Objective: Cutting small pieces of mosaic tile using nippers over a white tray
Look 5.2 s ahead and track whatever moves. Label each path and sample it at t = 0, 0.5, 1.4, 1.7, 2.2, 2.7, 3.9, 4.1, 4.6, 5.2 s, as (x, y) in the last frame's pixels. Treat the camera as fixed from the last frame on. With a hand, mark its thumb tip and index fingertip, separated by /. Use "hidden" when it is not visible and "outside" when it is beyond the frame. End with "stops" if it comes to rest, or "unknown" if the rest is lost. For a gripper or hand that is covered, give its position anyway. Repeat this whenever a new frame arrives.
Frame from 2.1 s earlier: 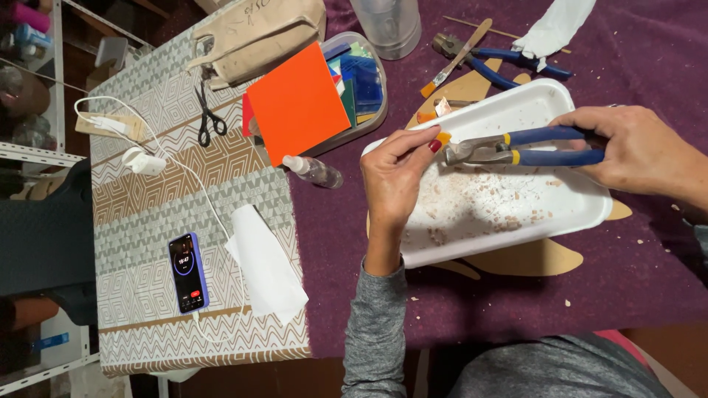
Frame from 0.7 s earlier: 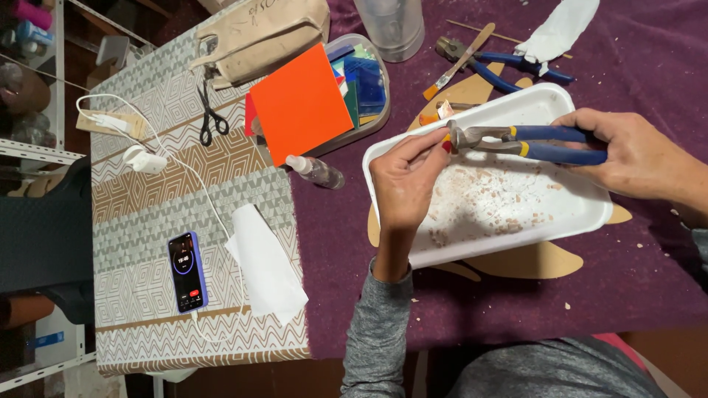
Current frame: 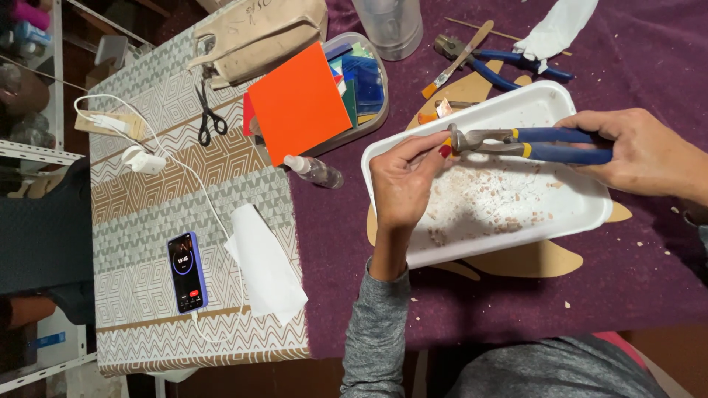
blue-handled tile nippers with yellow collars: (527, 144) (528, 143) (536, 132) (527, 146) (521, 150) (521, 152) (520, 152) (519, 152) (520, 151) (525, 154)
left hand: (443, 150)/(450, 134) (442, 150)/(450, 133) (441, 147)/(437, 136) (443, 147)/(434, 128) (442, 142)/(441, 128) (441, 144)/(443, 129) (440, 143)/(436, 130) stops
right hand: (575, 165)/(553, 144) (570, 165)/(553, 143) (580, 162)/(562, 127) (574, 162)/(560, 131) (568, 170)/(552, 131) (569, 173)/(548, 139) (571, 171)/(550, 138) (568, 173)/(547, 134) (569, 169)/(547, 141) (590, 162)/(550, 149)

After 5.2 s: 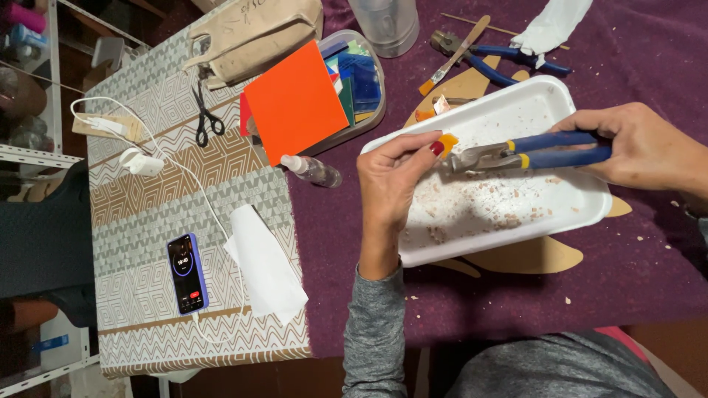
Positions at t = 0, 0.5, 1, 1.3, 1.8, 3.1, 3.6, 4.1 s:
right hand: (590, 160)/(549, 147) (567, 170)/(549, 131) (567, 166)/(547, 135) (571, 171)/(548, 135) (580, 162)/(550, 142) (578, 166)/(551, 149) (594, 168)/(558, 141) (583, 167)/(557, 144)

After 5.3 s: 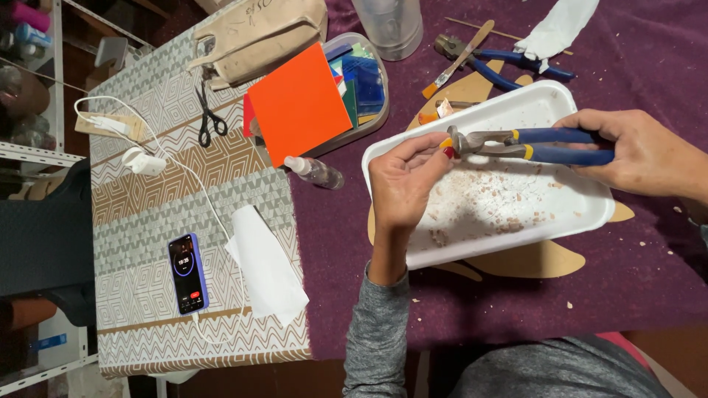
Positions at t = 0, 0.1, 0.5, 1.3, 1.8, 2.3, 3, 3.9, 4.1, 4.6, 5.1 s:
blue-handled tile nippers with yellow collars: (528, 145) (528, 146) (529, 145) (527, 143) (534, 128) (535, 127) (529, 143) (527, 149) stops
left hand: (453, 149)/(449, 137) (452, 150)/(449, 138) (450, 150)/(449, 138) (447, 150)/(445, 136) (451, 155)/(446, 135) (442, 147)/(444, 142) (443, 150)/(440, 130) (445, 151)/(447, 142) (443, 151)/(443, 140) (445, 147)/(440, 126) (441, 145)/(439, 135)
right hand: (571, 167)/(550, 139) (575, 166)/(550, 145) (577, 168)/(555, 145) (567, 172)/(554, 146) (579, 162)/(563, 126) (580, 156)/(562, 122) (580, 154)/(562, 119) (595, 163)/(561, 135) (577, 162)/(559, 145) (575, 161)/(563, 118) (567, 166)/(557, 122)

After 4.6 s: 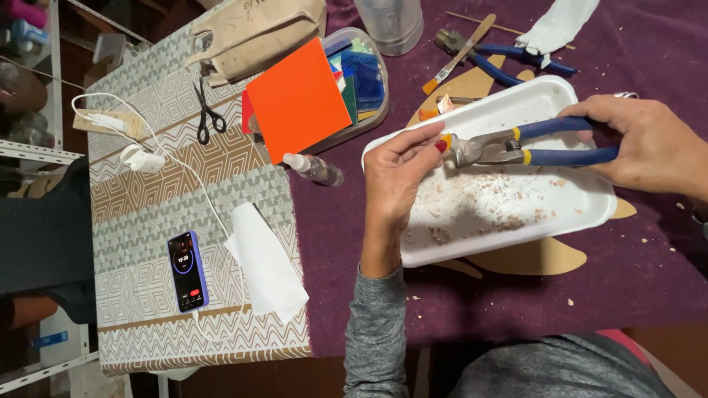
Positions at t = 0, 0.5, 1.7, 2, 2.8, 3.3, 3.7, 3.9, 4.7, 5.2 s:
blue-handled tile nippers with yellow collars: (528, 146) (525, 147) (528, 149) (528, 149) (530, 140) (531, 141) (531, 141) (531, 142) (535, 133) (533, 144)
left hand: (446, 146)/(440, 124) (442, 144)/(440, 134) (443, 147)/(440, 133) (437, 152)/(434, 125) (451, 148)/(446, 134) (453, 147)/(450, 134) (450, 146)/(452, 134) (451, 147)/(451, 135) (438, 140)/(444, 134) (443, 143)/(441, 135)
right hand: (576, 160)/(564, 117) (569, 165)/(558, 121) (572, 161)/(560, 141) (579, 165)/(560, 137) (566, 164)/(557, 128) (573, 164)/(556, 128) (571, 163)/(556, 133) (574, 162)/(554, 138) (570, 167)/(560, 128) (575, 167)/(558, 132)

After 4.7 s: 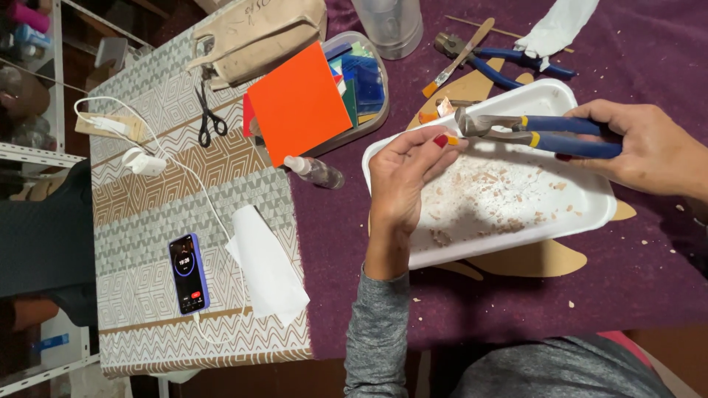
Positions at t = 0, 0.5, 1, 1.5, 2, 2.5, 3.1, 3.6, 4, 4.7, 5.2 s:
blue-handled tile nippers with yellow collars: (535, 133) (534, 144) (534, 147) (540, 137) (547, 122) (532, 145) (527, 149) (527, 151) (529, 152) (526, 149) (528, 145)
small orange tile piece: (451, 140) (451, 139) (454, 144) (450, 138) (444, 137) (437, 142) (449, 147) (451, 147) (450, 147) (449, 143) (451, 141)
right hand: (571, 166)/(561, 128) (576, 166)/(558, 131) (578, 173)/(556, 140) (577, 160)/(565, 135) (578, 157)/(570, 117) (582, 162)/(562, 126) (572, 169)/(557, 129) (572, 171)/(557, 132) (579, 154)/(556, 143) (568, 172)/(556, 130) (566, 170)/(555, 133)

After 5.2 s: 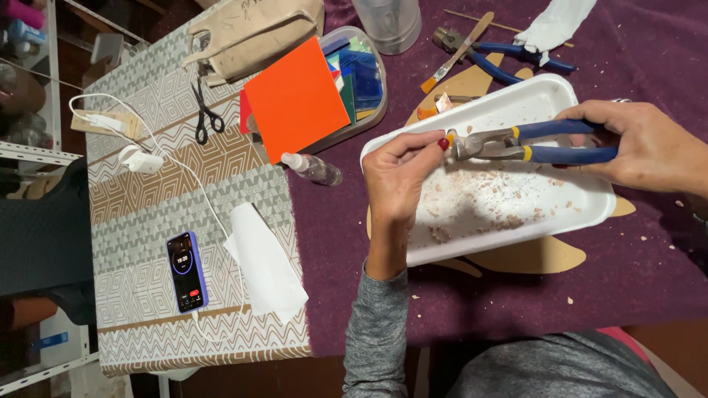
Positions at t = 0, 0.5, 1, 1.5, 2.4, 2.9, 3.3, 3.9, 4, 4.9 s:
blue-handled tile nippers with yellow collars: (528, 144) (529, 143) (529, 142) (530, 142) (531, 145) (542, 126) (552, 110) (543, 121) (543, 118) (569, 89)
small orange tile piece: (450, 139) (450, 138) (448, 138) (451, 139) (451, 138) (442, 133) (444, 129) (439, 128) (439, 127) (424, 119)
left hand: (443, 147)/(443, 133) (444, 147)/(443, 133) (446, 147)/(440, 131) (443, 146)/(441, 133) (446, 149)/(444, 133) (436, 140)/(440, 121) (426, 134)/(439, 121) (411, 121)/(435, 122) (409, 122)/(435, 121) (419, 126)/(417, 117)
right hand: (565, 169)/(554, 131) (569, 165)/(554, 140) (574, 161)/(559, 126) (569, 170)/(558, 126) (564, 160)/(559, 140) (568, 161)/(561, 142) (581, 158)/(552, 136) (571, 164)/(549, 143) (568, 162)/(546, 146) (580, 140)/(586, 106)

